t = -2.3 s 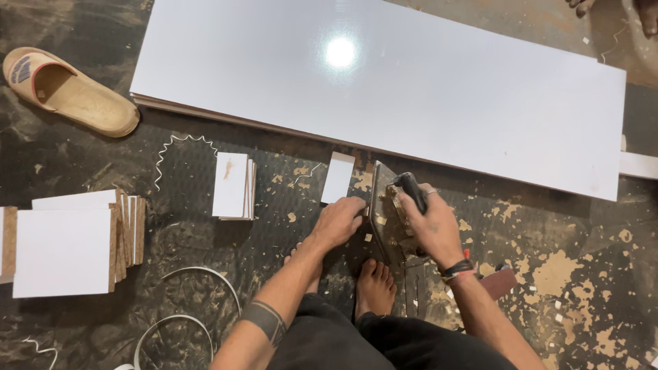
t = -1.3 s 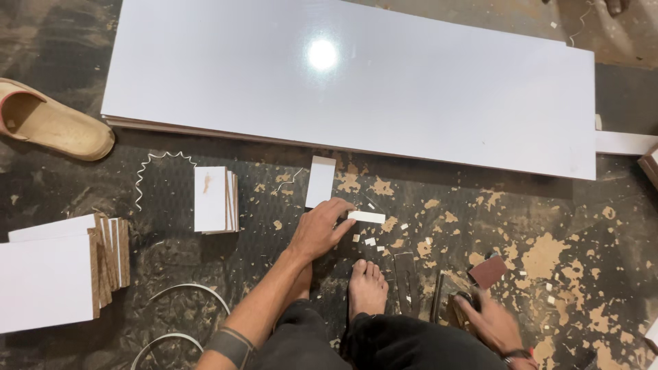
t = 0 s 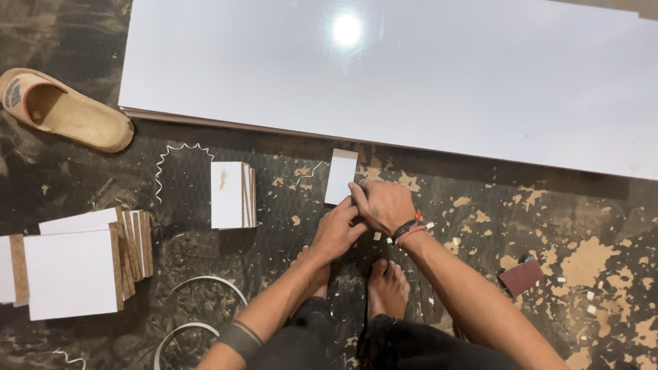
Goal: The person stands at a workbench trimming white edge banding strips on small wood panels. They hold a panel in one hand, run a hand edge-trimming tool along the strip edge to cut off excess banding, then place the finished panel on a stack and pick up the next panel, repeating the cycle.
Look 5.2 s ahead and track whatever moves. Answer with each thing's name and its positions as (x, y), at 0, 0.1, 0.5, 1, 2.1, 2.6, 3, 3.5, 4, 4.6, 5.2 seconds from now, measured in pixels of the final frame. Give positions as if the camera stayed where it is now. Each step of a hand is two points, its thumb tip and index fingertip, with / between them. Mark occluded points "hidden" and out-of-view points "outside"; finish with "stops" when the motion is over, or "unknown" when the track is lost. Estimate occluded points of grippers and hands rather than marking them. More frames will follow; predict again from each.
small white laminated panel: hidden hidden hidden (374, 219) (385, 219) (385, 222) (381, 222) (381, 223) (381, 229) (362, 222) (222, 182)
left hand: (365, 224)/(363, 214) (365, 224)/(363, 215) (365, 227)/(363, 215) (367, 226)/(367, 214) (371, 225)/(374, 212) (372, 227)/(373, 214) (371, 226)/(373, 213) (372, 228)/(373, 214) (367, 237)/(375, 222) (348, 235)/(345, 207) (210, 197)/(204, 177)
right hand: (349, 185)/(367, 199) (349, 185)/(366, 199) (347, 184)/(361, 202) (365, 183)/(379, 195) (412, 166)/(393, 196) (405, 218)/(404, 221) (388, 230)/(399, 230) (449, 215)/(450, 204) (402, 221)/(393, 221) (409, 232)/(396, 229) (423, 228)/(419, 228)

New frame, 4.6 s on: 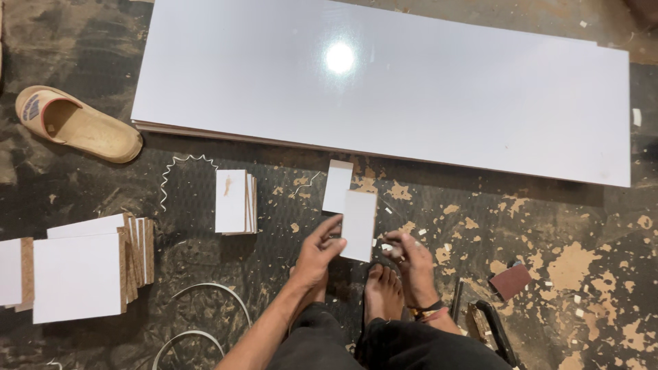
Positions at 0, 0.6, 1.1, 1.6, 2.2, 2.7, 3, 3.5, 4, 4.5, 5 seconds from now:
metal clothes iron with black handle: (486, 331) (486, 331) (486, 331) (486, 331) (486, 331) (486, 331) (486, 331) (486, 331) (486, 331) (486, 331) (472, 308)
small white laminated panel: (359, 225) (227, 188) (230, 194) stops
small white laminated panel: (337, 184) (337, 184) (337, 184) (337, 184) (346, 195) (368, 217) (377, 217) stops
long white edge banding strip: (211, 285) (211, 285) (211, 285) (264, 267) (263, 280) (231, 241) (231, 240) (243, 230) (242, 229) (236, 232) (232, 234)
left hand: (345, 240)/(342, 215) (214, 204)/(208, 185) (181, 243)/(181, 239) (266, 283)/(266, 274) (330, 226)/(327, 217) (351, 220)/(352, 205) (362, 219)/(365, 204) (356, 217)/(360, 209) (361, 218)/(362, 208) stops
right hand: (403, 237)/(391, 235) (416, 234)/(412, 234) (407, 234)/(403, 236) (370, 239)/(370, 223) (343, 230)/(331, 217) (370, 226)/(382, 211) (376, 215)/(376, 200) (382, 215)/(382, 200) (382, 215)/(384, 203) (449, 258)/(456, 245) (477, 317)/(481, 305)

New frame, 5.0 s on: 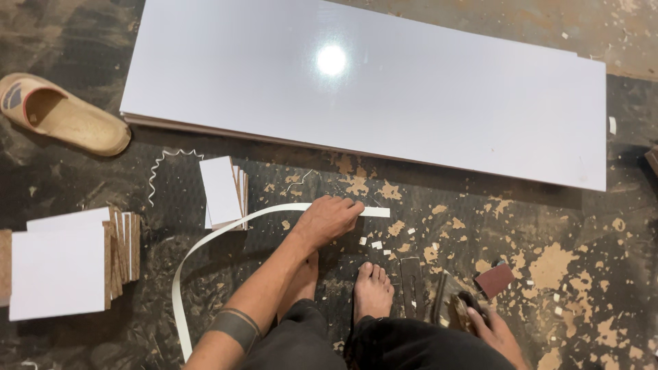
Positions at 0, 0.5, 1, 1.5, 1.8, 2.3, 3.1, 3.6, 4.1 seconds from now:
metal clothes iron with black handle: (459, 305) (407, 219) (379, 209) (375, 211) (374, 211) (376, 211) (377, 210) (380, 205) (380, 204)
small white laminated panel: (368, 214) (368, 213) hidden hidden hidden hidden hidden (350, 210) (349, 211)
long white edge banding strip: (223, 229) (222, 230) (222, 232) (213, 236) (211, 235) (223, 246) (224, 236) (214, 235) (214, 235)
left hand: (353, 216)/(353, 211) (355, 215)/(354, 210) (358, 212)/(355, 205) (355, 204)/(350, 203) (357, 203)/(351, 203) (365, 203)/(362, 191) (337, 216)/(340, 201) (318, 203)/(318, 201) (345, 222)/(345, 204)
right hand: (463, 315)/(467, 303) (423, 202)/(423, 200) (387, 187)/(402, 183) (386, 185)/(402, 182) (386, 185)/(403, 182) (385, 185)/(403, 181) (384, 184)/(403, 177) (383, 184)/(402, 179) (384, 185)/(402, 184)

